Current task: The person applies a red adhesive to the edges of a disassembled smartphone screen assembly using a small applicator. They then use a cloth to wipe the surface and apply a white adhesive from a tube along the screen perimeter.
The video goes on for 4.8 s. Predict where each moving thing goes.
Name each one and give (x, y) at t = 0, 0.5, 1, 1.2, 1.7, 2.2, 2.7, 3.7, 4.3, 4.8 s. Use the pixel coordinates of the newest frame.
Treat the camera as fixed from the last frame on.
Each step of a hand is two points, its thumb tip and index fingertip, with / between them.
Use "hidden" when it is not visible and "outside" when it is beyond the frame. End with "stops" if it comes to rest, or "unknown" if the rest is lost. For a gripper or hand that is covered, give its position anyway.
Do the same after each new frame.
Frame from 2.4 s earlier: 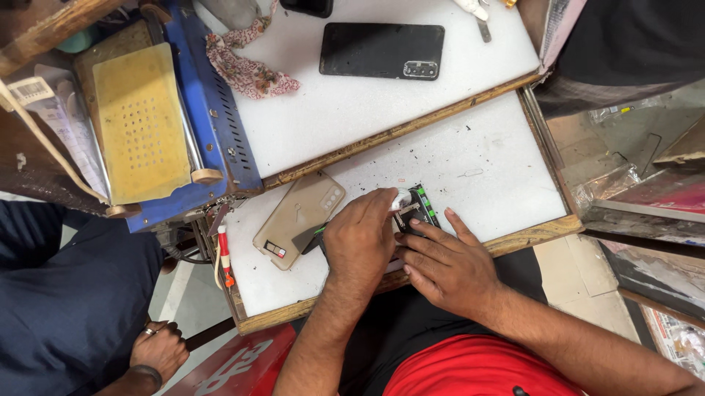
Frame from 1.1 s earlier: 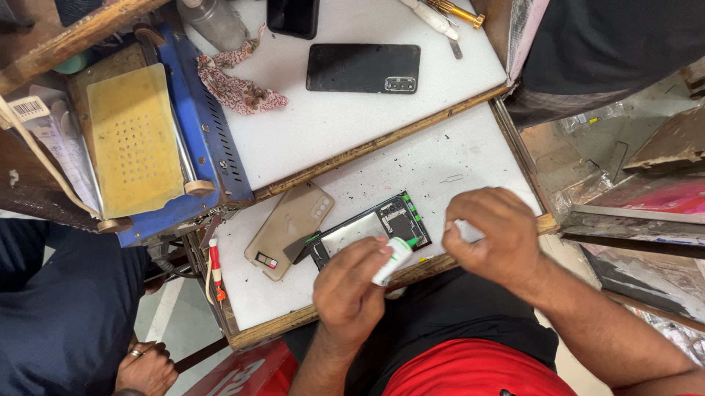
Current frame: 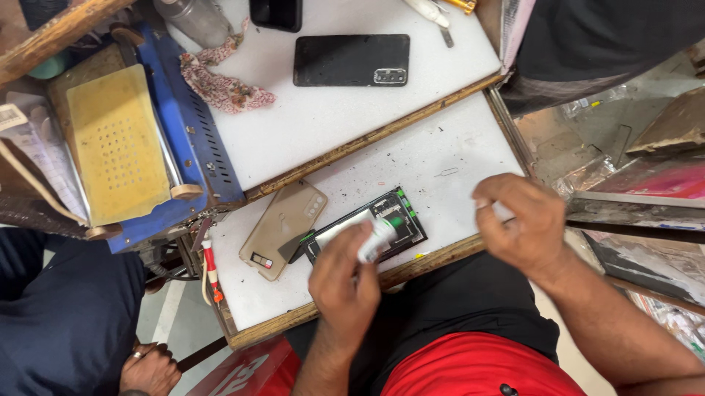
white glue tube with green nozzle: (377, 239) (381, 204) (380, 204) (378, 206) (370, 211) (358, 218) (351, 222) (332, 233) (321, 241) (321, 238)
left hand: (364, 245)/(369, 222) (365, 216)/(373, 192) (363, 217)/(372, 194) (361, 217)/(370, 196) (350, 228)/(361, 203) (339, 233)/(347, 209) (335, 235)/(341, 213) (316, 250)/(319, 226) (305, 257)/(308, 234) (307, 250)/(309, 229)
right hand: (489, 193)/(482, 196) (500, 175)/(498, 172) (498, 171)/(502, 169) (515, 168)/(507, 172) (501, 171)/(502, 173) (499, 172)/(498, 169) (516, 164)/(507, 169) (502, 166)/(507, 186) (512, 164)/(508, 173) (501, 161)/(505, 171)

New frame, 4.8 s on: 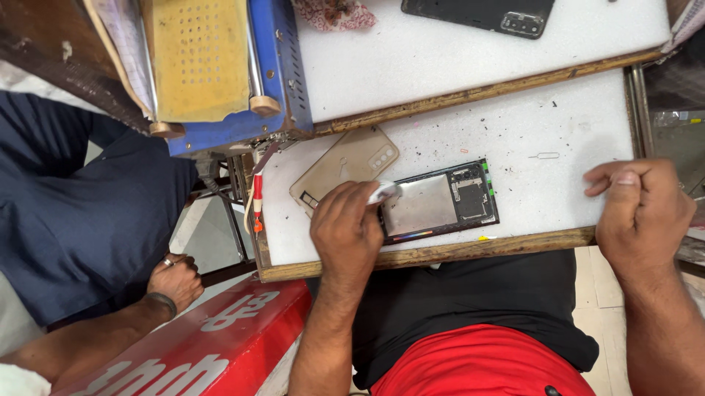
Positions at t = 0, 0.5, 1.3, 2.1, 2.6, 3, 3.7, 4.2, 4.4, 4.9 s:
white glue tube with green nozzle: (381, 195) (361, 198) (345, 208) (347, 226) (347, 238) (352, 246) (357, 250) (368, 248) (373, 248) (389, 244)
left hand: (362, 203)/(372, 181) (343, 209)/(351, 188) (331, 219)/(335, 200) (328, 238)/(336, 217) (332, 247)/(337, 229) (338, 252)/(342, 238) (345, 252)/(348, 241) (351, 256)/(359, 239) (353, 255)/(364, 237) (369, 254)/(380, 234)
right hand: (620, 163)/(616, 177) (613, 162)/(604, 181) (630, 169)/(618, 167) (628, 169)/(605, 187) (633, 165)/(612, 174) (621, 160)/(614, 165) (625, 175)/(616, 183) (626, 170)/(613, 184) (624, 166)/(616, 170) (649, 173)/(626, 183)

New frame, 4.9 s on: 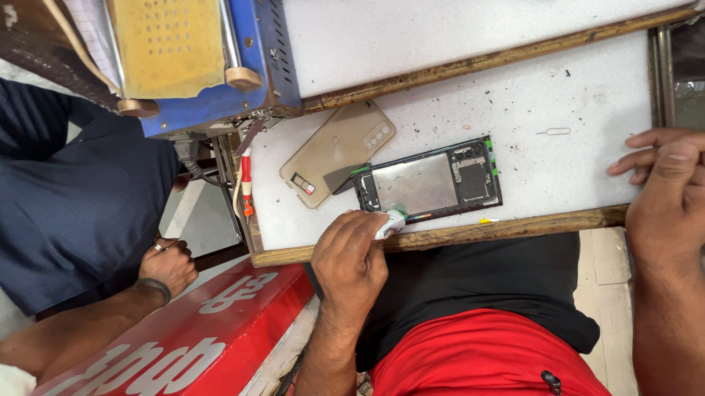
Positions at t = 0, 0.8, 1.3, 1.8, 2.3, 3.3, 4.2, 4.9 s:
white glue tube with green nozzle: (390, 224) (423, 219) (434, 213) (452, 208) (469, 207) (481, 193) (480, 170) (477, 162)
left hand: (369, 234)/(381, 214) (397, 227)/(417, 206) (406, 221)/(428, 199) (425, 213)/(448, 191) (438, 213)/(466, 192) (450, 196)/(481, 175) (448, 176)/(479, 155) (443, 166)/(475, 143)
right hand: (676, 150)/(648, 160) (650, 153)/(633, 175) (649, 148)/(633, 174) (665, 149)/(643, 168) (649, 163)/(665, 157) (647, 164)/(626, 175) (630, 166)/(643, 159) (642, 167)/(646, 160)

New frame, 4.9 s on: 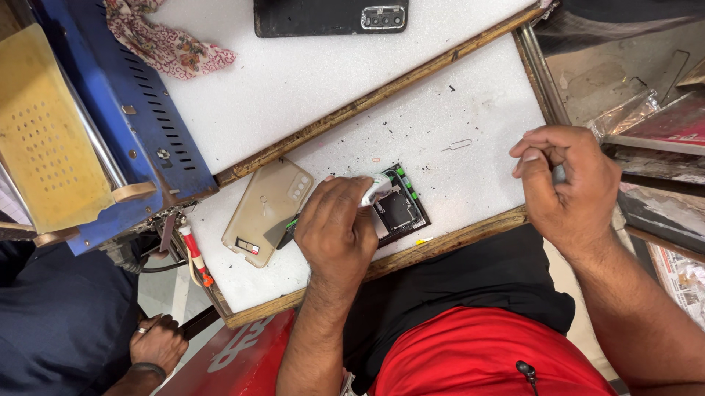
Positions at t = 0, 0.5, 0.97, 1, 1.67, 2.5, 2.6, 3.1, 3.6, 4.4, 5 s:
white glue tube with green nozzle: (376, 190) (383, 195) (374, 186) (372, 185) (340, 203) (320, 227) (325, 217) (340, 215) (351, 223) (248, 274) (199, 319)
left hand: (349, 201)/(364, 177) (360, 203)/(374, 181) (353, 196)/(367, 172) (351, 196)/(365, 171) (321, 213)/(331, 189) (327, 226)/(318, 211) (334, 217)/(324, 200) (335, 221)/(335, 201) (340, 229)/(345, 210) (262, 265)/(242, 246) (271, 221)/(236, 194)
right hand: (537, 144)/(537, 138) (534, 141)/(540, 137) (536, 143)/(540, 136) (536, 143)/(540, 136) (540, 140)/(540, 132) (615, 127)/(603, 111) (615, 126)/(597, 130) (649, 137)/(640, 136) (542, 137)/(543, 147) (579, 121)/(580, 53) (524, 236)/(525, 224)

